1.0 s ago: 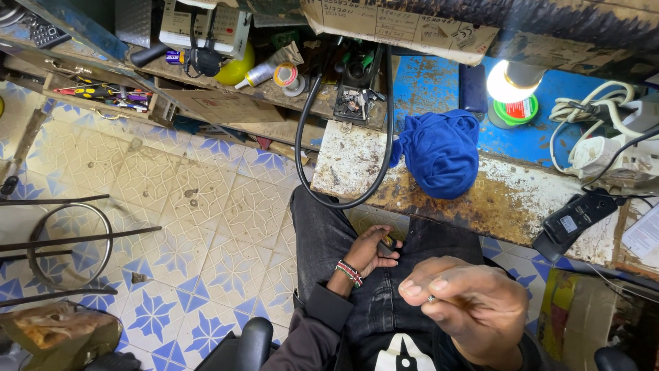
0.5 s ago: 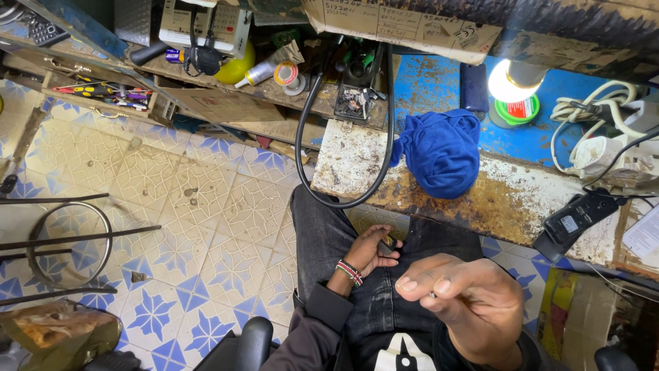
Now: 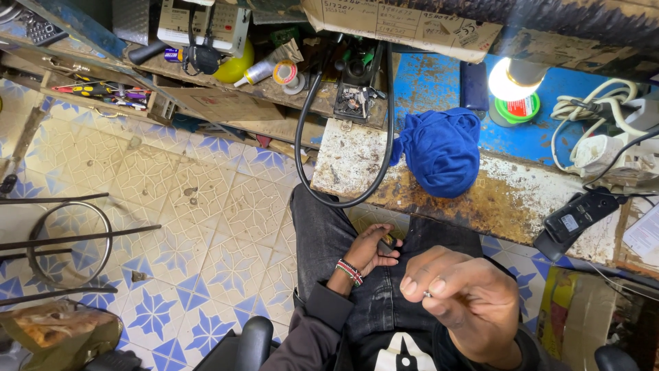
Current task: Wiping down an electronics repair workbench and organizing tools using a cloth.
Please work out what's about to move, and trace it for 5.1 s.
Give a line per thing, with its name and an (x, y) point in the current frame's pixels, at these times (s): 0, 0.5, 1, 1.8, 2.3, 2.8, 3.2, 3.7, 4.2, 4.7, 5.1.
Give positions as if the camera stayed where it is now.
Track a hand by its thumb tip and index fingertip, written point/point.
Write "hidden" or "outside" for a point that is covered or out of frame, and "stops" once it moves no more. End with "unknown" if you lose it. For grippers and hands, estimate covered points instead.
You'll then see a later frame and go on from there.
tiny metal component: (427, 294) (421, 288) (421, 289) (422, 292) (425, 295) (425, 294) (423, 294) (421, 290) (420, 289) (418, 281) (416, 282)
right hand: (433, 299)/(434, 291) (433, 296)/(426, 290) (428, 289)/(417, 277) (418, 302)/(420, 279) (422, 303)/(431, 286) (420, 304)/(431, 286) (419, 304)/(428, 284) (419, 297)/(427, 285) (419, 295)/(424, 289) (417, 294)/(422, 281) (417, 289)/(423, 274)

